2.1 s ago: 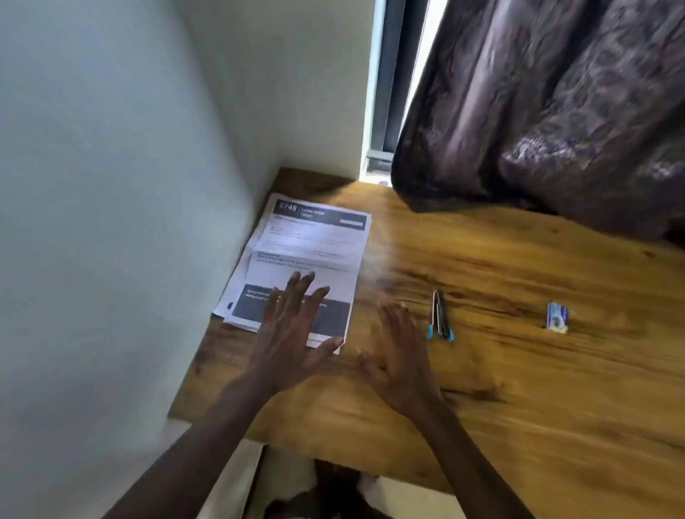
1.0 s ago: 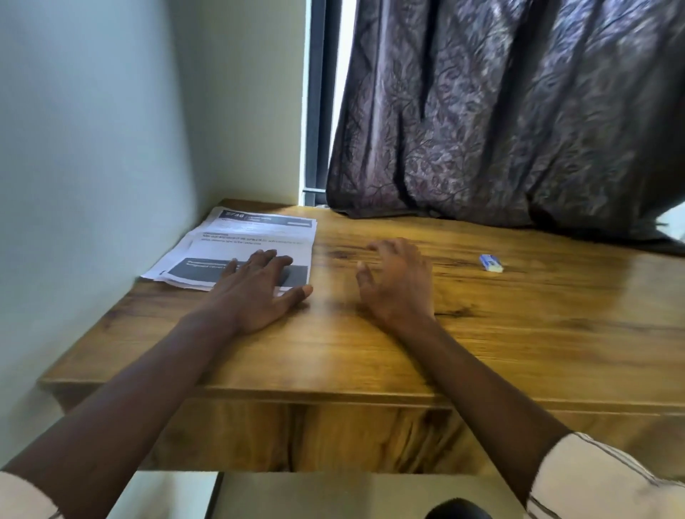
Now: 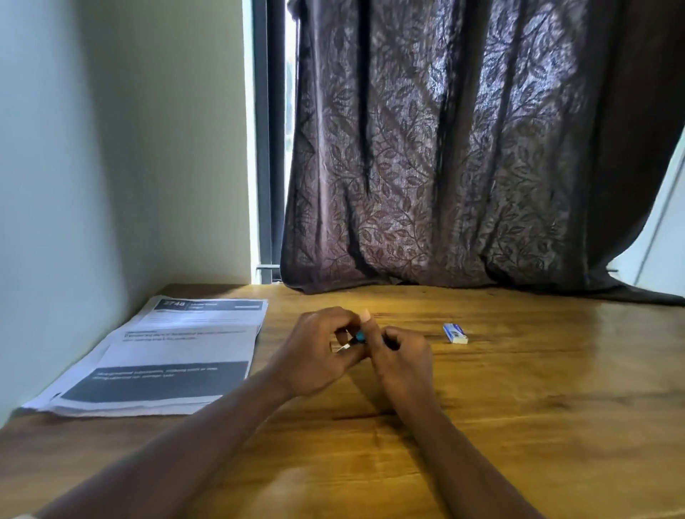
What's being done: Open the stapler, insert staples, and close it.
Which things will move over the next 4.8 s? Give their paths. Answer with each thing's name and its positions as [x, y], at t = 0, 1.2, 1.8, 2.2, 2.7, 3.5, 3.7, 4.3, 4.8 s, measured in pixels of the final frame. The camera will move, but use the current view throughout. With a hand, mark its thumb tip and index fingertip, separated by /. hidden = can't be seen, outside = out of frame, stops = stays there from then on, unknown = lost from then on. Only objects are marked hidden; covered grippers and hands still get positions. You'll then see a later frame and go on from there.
metal stapler with blue tips: [353, 340] [341, 347] [349, 343] [332, 335] [336, 359] [343, 362] [342, 362] [329, 359] [329, 352]
left hand: [372, 349]/[367, 331] [357, 336]/[350, 324] [336, 313]/[336, 305] [295, 296]/[304, 289] [315, 307]/[321, 298] [322, 307]/[327, 301] [318, 309]/[324, 303] [302, 306]/[307, 300] [313, 302]/[314, 288]
right hand: [365, 313]/[372, 358] [357, 333]/[352, 322] [371, 318]/[373, 314] [365, 338]/[360, 333] [321, 312]/[308, 339] [321, 322]/[314, 332] [331, 327]/[314, 334] [331, 320]/[317, 337] [317, 338]/[318, 315]

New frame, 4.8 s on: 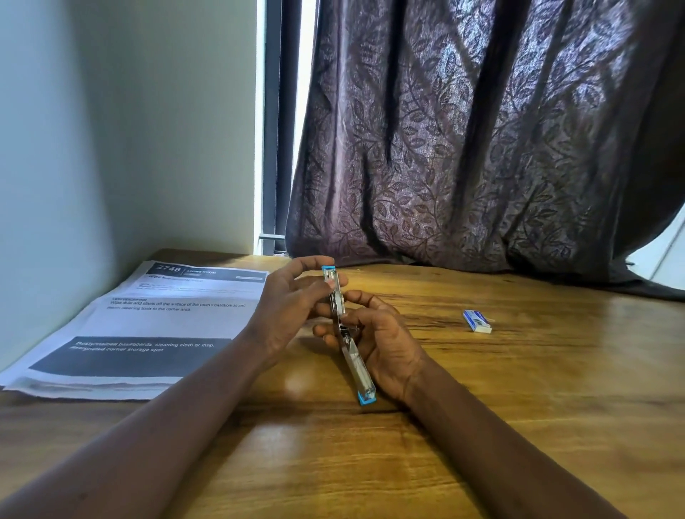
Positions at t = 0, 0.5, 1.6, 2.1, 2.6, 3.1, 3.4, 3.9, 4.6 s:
metal stapler with blue tips: [346, 335] [345, 333] [359, 334] [371, 328] [371, 327] [374, 327] [379, 348] [404, 370] [375, 361]
short strip of staples: hidden hidden hidden [329, 303] hidden hidden hidden [308, 326] [308, 326]
left hand: [331, 279]/[331, 262] [331, 284]/[331, 256] [352, 317]/[346, 314] [323, 296]/[320, 284] [316, 320]/[323, 312] [359, 323]/[362, 283] [378, 314]/[382, 307] [409, 360]/[397, 335] [377, 334]/[370, 333]
right hand: [335, 320]/[336, 294] [338, 317]/[334, 292] [351, 313]/[350, 287] [364, 307]/[369, 291] [365, 308]/[370, 291] [372, 307]/[361, 288] [367, 317]/[362, 302] [397, 320]/[398, 312] [378, 314]/[376, 306]

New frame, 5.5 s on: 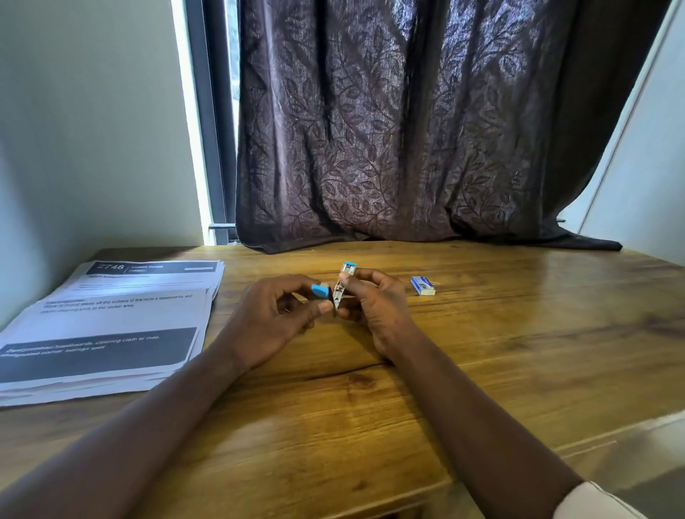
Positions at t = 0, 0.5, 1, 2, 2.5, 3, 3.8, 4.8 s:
metal stapler with blue tips: [336, 293] [303, 299] [286, 305] [288, 324] [288, 333] stops
small blue and white staple box: [423, 286] [423, 286] [423, 286] [408, 279] [279, 256] [277, 266] [279, 268] [282, 274]
left hand: [326, 304]/[328, 292] [316, 298]/[300, 262] [298, 317]/[285, 286] [323, 303]/[292, 279] [276, 262]/[259, 234] [262, 271]/[261, 257] [253, 261]/[260, 259] [254, 271]/[261, 260]
right hand: [339, 274]/[344, 277] [312, 292]/[310, 283] [333, 289]/[334, 305] [410, 284]/[419, 264] [287, 272]/[294, 241] [292, 283]/[276, 256] [293, 278]/[282, 262] [296, 275]/[287, 265]

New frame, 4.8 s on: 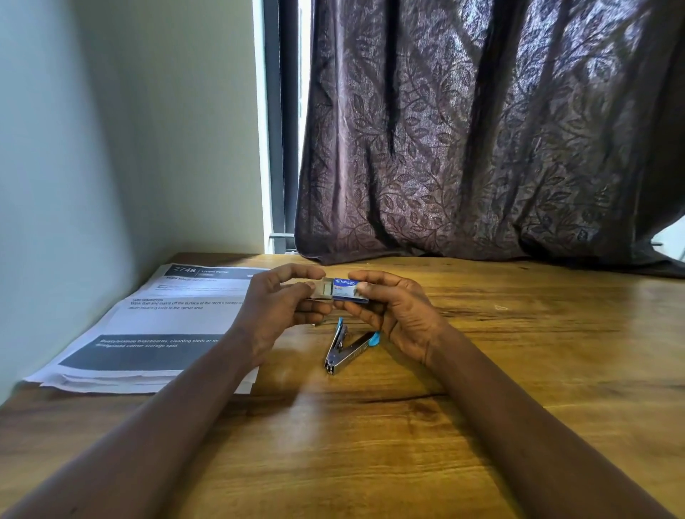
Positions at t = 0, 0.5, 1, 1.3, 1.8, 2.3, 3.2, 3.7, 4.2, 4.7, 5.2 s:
small blue and white staple box: [342, 289] [346, 290] [348, 291] [348, 295] [347, 296] [375, 292] [373, 312] [375, 304] [370, 296] [357, 282] [347, 292]
short strip of staples: [316, 323] [316, 323] [316, 323] [316, 323] [316, 323] [316, 323] [316, 323] hidden hidden hidden [324, 278]
short strip of staples: hidden hidden hidden hidden [320, 290] [317, 289] [309, 339] stops
left hand: [314, 284]/[322, 273] [325, 291]/[328, 278] [324, 293]/[329, 283] [325, 301]/[327, 295] [318, 280]/[320, 279] [309, 283]/[316, 274] [314, 333]/[318, 332] [334, 306]/[318, 304] [324, 301]/[318, 304] [315, 273]/[321, 262] [321, 274]/[327, 265]
right hand: [356, 291]/[347, 280] [352, 290]/[348, 280] [354, 291]/[348, 279] [353, 295]/[346, 286] [355, 296]/[347, 288] [390, 293]/[377, 284] [386, 292]/[375, 295] [389, 294]/[374, 291] [384, 294]/[373, 286] [362, 289]/[361, 276] [353, 298]/[349, 286]

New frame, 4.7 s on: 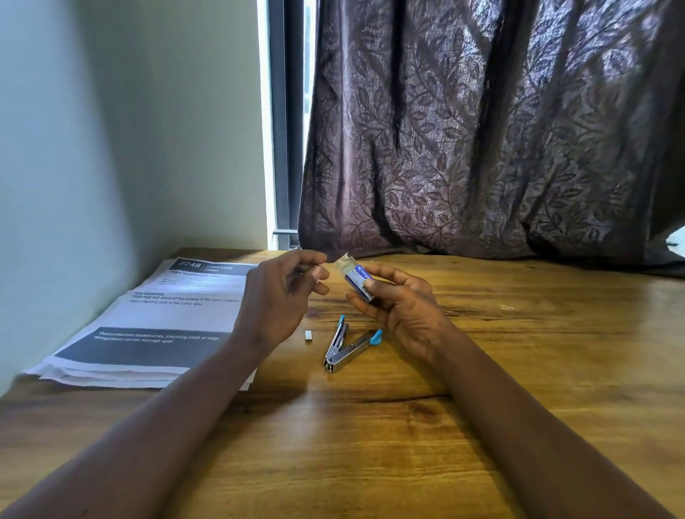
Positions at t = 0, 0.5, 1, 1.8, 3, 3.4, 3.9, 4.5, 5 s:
small blue and white staple box: [358, 278] [348, 288] [347, 293] [346, 290] [349, 289] [336, 276] [350, 288] [451, 325] [455, 330]
left hand: [316, 268]/[322, 258] [322, 270]/[328, 260] [325, 282]/[331, 276] [307, 273]/[321, 271] [335, 288]/[333, 281] [320, 273]/[323, 265] [338, 283]/[339, 271] [339, 307]/[343, 294] [339, 323]/[336, 311]
right hand: [364, 286]/[363, 273] [354, 294]/[350, 283] [351, 294]/[345, 285] [352, 293]/[346, 283] [348, 288]/[348, 278] [356, 289]/[341, 266] [356, 303]/[361, 281] [447, 324]/[465, 329] [347, 336]/[385, 339]

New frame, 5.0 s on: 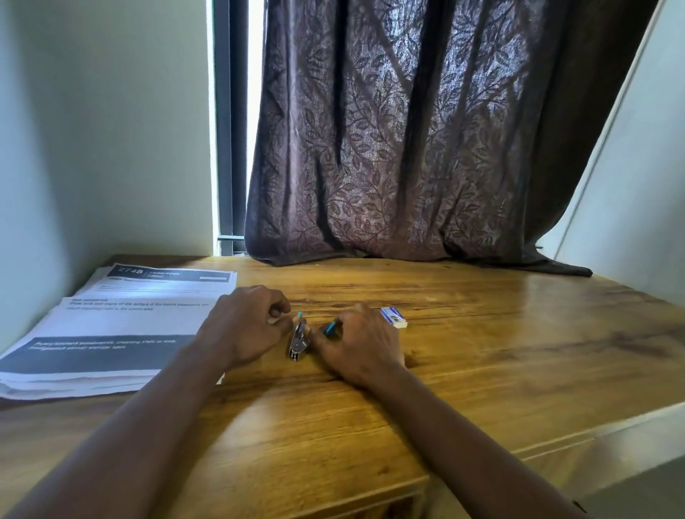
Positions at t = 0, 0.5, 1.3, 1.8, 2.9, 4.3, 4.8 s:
metal stapler with blue tips: [305, 337] [289, 332] [285, 296] [294, 315] [300, 324] [285, 323] [285, 329]
left hand: [292, 314]/[288, 304] [291, 312]/[286, 316] [251, 261]/[252, 266] [272, 269]/[274, 269] [277, 272]/[280, 280] [258, 265]/[266, 274] [261, 267]/[269, 280]
right hand: [302, 324]/[331, 327] [291, 324]/[313, 318] [296, 320]/[309, 319] [271, 264]/[259, 275] [277, 277]/[264, 288] [279, 285]/[270, 264] [276, 286]/[272, 280]

